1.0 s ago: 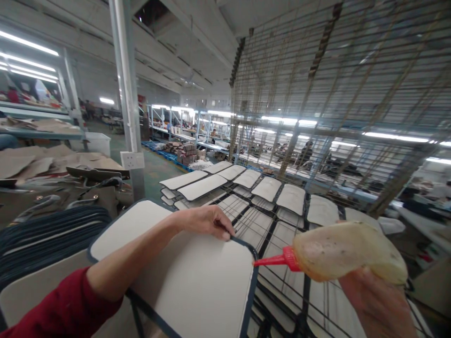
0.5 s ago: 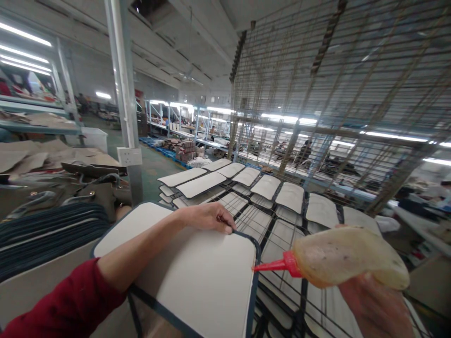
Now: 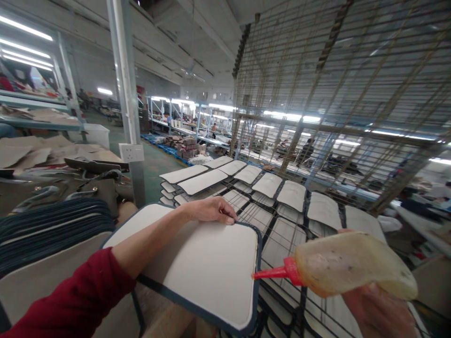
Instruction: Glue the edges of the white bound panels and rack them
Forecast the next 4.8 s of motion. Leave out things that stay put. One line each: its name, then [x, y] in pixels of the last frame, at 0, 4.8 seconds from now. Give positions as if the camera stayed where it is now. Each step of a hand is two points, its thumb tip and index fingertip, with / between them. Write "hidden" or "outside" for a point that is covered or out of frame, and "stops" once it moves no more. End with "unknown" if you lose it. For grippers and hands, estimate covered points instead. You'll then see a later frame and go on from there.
glue squeeze bottle with red nozzle: [343, 265] [284, 277]
white panel with dark bound edge: [194, 263] [196, 250]
left hand: [238, 227]/[236, 229] [203, 190]/[197, 193]
right hand: [352, 272]/[347, 238] [284, 286]/[283, 269]

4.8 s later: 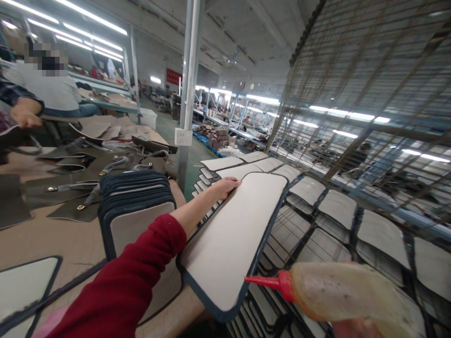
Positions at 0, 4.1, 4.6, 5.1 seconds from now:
glue squeeze bottle with red nozzle: [342, 294] [317, 250] [363, 275] [440, 316]
white panel with dark bound edge: [236, 237] [272, 217] [267, 228] [262, 226]
left hand: [248, 182]/[242, 184] [248, 248]/[254, 248] [272, 208]/[278, 196] [275, 210]/[286, 203]
right hand: [340, 303]/[341, 285] [335, 255]/[330, 247] unknown

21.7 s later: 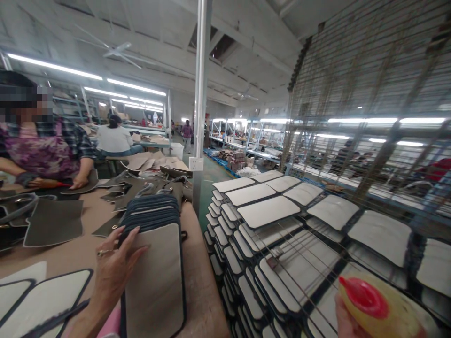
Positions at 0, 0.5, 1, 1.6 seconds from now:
white panel with dark bound edge: [155, 280] [183, 288] [220, 300] [227, 302]

